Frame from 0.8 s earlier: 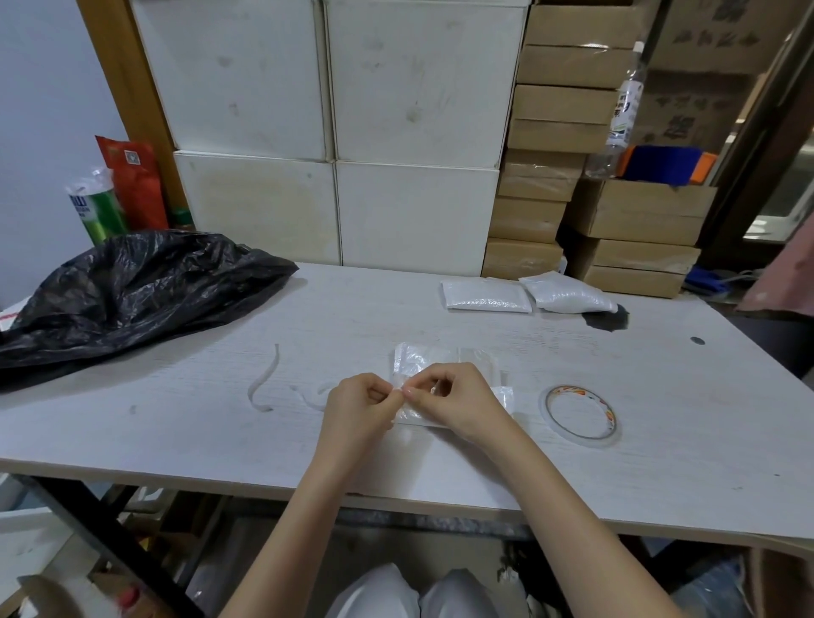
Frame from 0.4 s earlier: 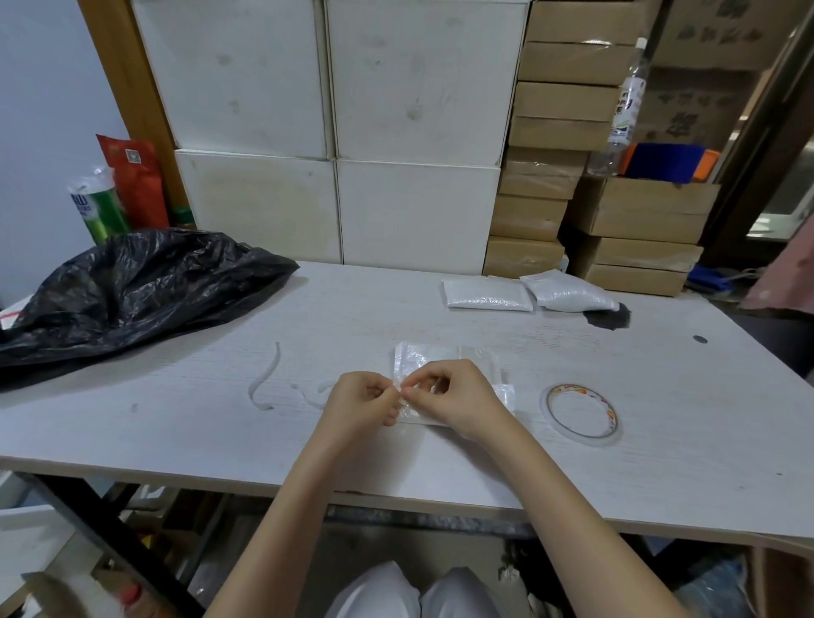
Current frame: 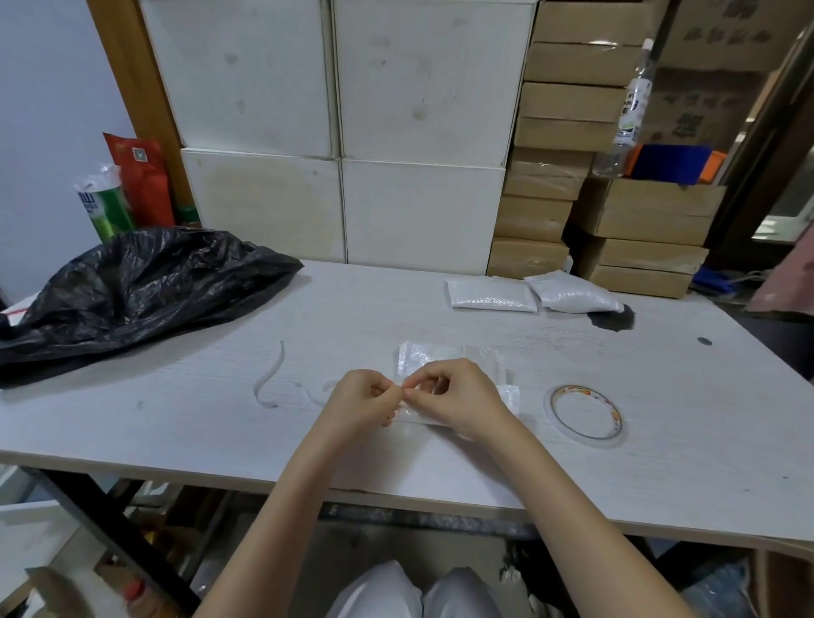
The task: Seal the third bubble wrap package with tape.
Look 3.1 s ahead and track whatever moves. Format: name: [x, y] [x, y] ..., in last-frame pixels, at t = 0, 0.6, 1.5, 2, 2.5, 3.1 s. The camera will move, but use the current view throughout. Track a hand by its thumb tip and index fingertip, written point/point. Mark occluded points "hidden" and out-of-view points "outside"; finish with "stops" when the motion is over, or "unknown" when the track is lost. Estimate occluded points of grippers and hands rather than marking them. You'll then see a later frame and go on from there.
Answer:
right hand: [402, 390]/[399, 393] [395, 392]/[400, 392] [410, 387]/[416, 399] [410, 390]/[409, 396] [402, 393]/[408, 397] [411, 391]/[422, 399]

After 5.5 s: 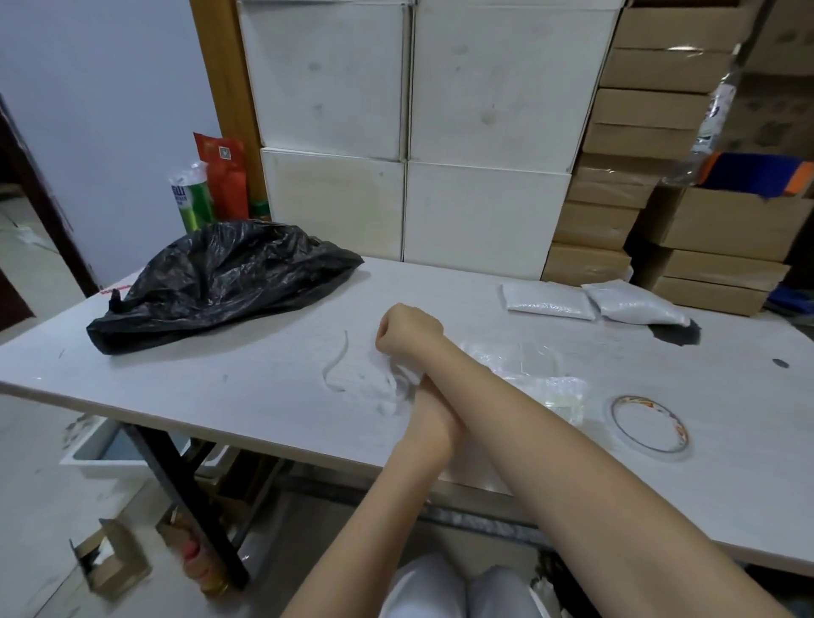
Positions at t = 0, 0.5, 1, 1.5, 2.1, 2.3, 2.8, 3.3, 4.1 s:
white bubble wrap package: hidden [527, 389] [520, 380] [519, 372] [509, 381] [508, 381] [511, 386] [521, 385] [518, 383]
white tape backing strip: [393, 382] [385, 399] stops
right hand: [390, 340]/[381, 346] [572, 425]/[555, 369] [561, 367]/[560, 375] [558, 351]/[566, 373] [552, 348]/[581, 345] [504, 330]/[519, 301] [519, 365]/[526, 346] [534, 338]/[533, 316] [537, 405]/[534, 366]

